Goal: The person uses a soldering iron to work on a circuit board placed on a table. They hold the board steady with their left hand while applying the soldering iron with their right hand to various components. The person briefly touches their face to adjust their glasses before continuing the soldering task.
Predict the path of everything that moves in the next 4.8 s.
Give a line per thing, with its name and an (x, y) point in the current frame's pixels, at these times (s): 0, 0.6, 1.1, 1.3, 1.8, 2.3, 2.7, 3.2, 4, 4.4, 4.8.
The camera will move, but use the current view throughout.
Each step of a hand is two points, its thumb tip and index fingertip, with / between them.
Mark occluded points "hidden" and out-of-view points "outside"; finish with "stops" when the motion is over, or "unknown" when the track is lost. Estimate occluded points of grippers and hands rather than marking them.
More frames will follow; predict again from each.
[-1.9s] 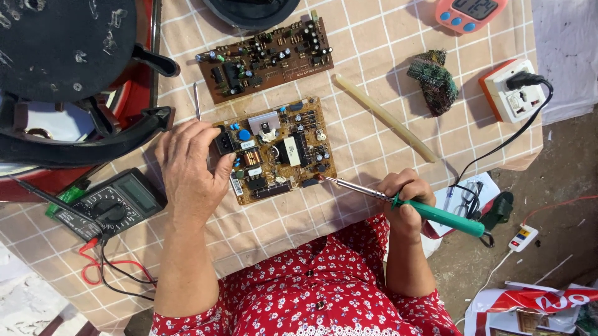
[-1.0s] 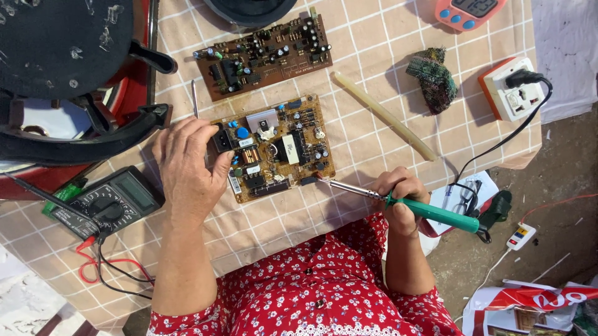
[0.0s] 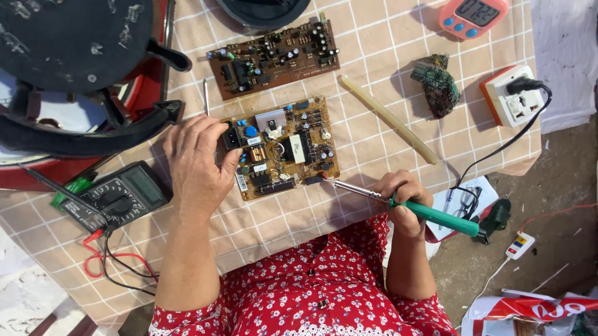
green-handled soldering iron: (402, 204) (376, 202) (377, 199) (377, 199) (378, 198) (371, 224) (335, 214) (335, 224) (341, 192) (340, 196) (336, 206)
left hand: (242, 149)/(226, 126) (240, 150)/(224, 127) (240, 148)/(224, 127) (240, 148)/(224, 127) (240, 150)/(224, 129) (241, 151)/(224, 127) (241, 158)/(228, 133) (258, 221)/(247, 198) (161, 274)/(161, 269) (179, 279)/(168, 274) (191, 242)/(178, 237)
right hand: (401, 212)/(400, 206) (371, 206)/(374, 201) (371, 201)/(374, 197) (372, 200)/(375, 196) (375, 202)/(376, 195) (367, 227)/(369, 221) (329, 220)/(330, 214) (329, 225)/(331, 220) (340, 195)/(343, 183) (341, 199)/(343, 186) (335, 210)/(337, 197)

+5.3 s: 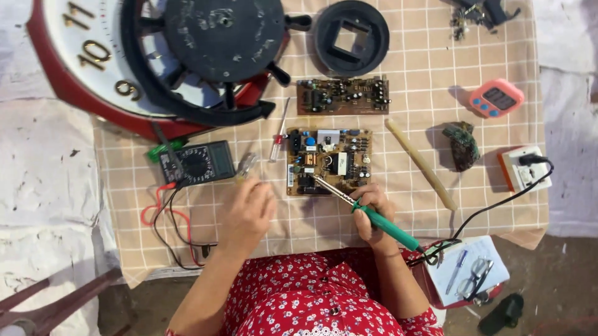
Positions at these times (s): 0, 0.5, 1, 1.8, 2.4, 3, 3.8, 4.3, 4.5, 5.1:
green-handled soldering iron: (364, 211) (361, 205) (353, 200) (363, 198) (375, 202) (380, 195) (378, 197) (369, 199) (368, 198) (367, 204)
left hand: (273, 195)/(270, 186) (297, 171)/(296, 163) (294, 169)/(293, 160) (296, 176)/(295, 167) (285, 179)/(282, 169) (293, 178)/(292, 171) (294, 173)/(292, 164) stops
right hand: (358, 210)/(362, 208) (354, 205)/(359, 205) (346, 200)/(352, 200) (357, 200)/(357, 197) (369, 199)/(370, 197) (372, 204)/(386, 189) (377, 198)/(380, 195) (366, 202)/(368, 200) (365, 201)/(367, 200) (362, 208)/(363, 207)

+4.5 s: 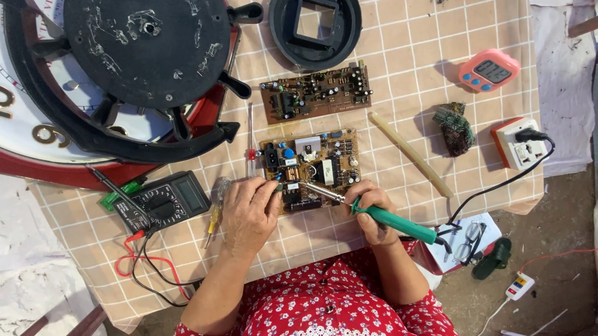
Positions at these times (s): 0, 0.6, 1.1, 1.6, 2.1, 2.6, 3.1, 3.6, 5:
green-handled soldering iron: (365, 209) (365, 216) (364, 207) (362, 209) (359, 212) (362, 217) (356, 217) (355, 218) (387, 209)
right hand: (363, 214)/(364, 210) (360, 223)/(361, 219) (362, 214)/(362, 209) (360, 214)/(362, 210) (354, 218)/(356, 214) (356, 223)/(357, 218) (349, 219)/(350, 216) (349, 223)/(349, 218) (386, 213)/(388, 208)

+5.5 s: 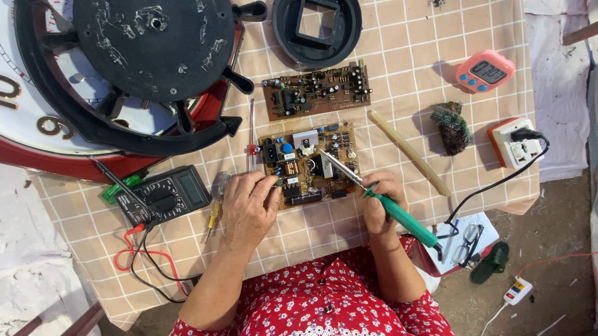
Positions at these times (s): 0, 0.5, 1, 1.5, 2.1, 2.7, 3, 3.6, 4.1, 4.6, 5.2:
green-handled soldering iron: (377, 195) (371, 191) (401, 186) (426, 133) (421, 138) (421, 131) (419, 110) (425, 115) (425, 113) (439, 116) (425, 116)
left hand: (278, 186)/(275, 178) (283, 190)/(277, 178) (282, 191)/(275, 180) (301, 207)/(281, 184) (300, 206)/(280, 179) (302, 204)/(280, 177) (303, 201)/(281, 173) stops
right hand: (374, 199)/(374, 195) (369, 193)/(370, 187) (394, 180)/(394, 180) (427, 124)/(420, 125) (423, 128)/(418, 130) (422, 118)/(414, 120) (411, 97)/(407, 105) (427, 101)/(416, 107) (427, 98)/(416, 105) (441, 101)/(429, 108) (426, 102)/(416, 108)

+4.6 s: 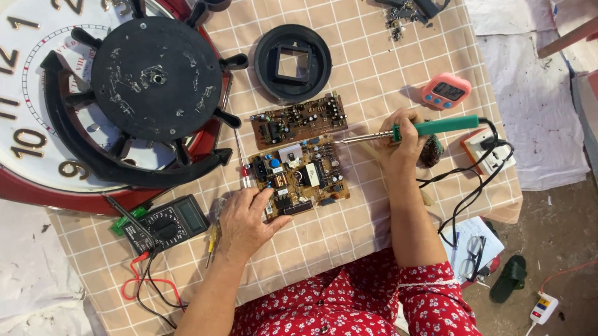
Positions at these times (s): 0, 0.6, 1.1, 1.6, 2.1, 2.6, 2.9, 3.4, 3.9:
right hand: (406, 118)/(398, 125) (393, 120)/(386, 127) (392, 121)/(386, 129) (397, 119)/(390, 129) (407, 118)/(398, 127) (401, 118)/(392, 126) (397, 119)/(389, 128) (396, 120)/(389, 129) (404, 121)/(395, 129)

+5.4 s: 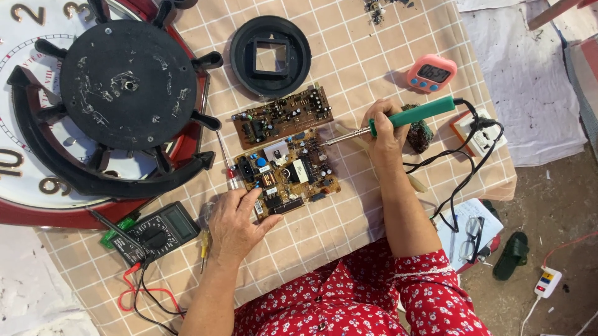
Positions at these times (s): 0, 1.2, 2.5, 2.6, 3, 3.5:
green-handled soldering iron: (384, 124) (388, 122) (387, 121) (387, 121) (387, 120) (399, 134)
right hand: (380, 112)/(374, 121) (384, 110)/(379, 119) (383, 110)/(375, 118) (384, 110)/(375, 118) (384, 109)/(375, 116) (390, 122)/(382, 125)

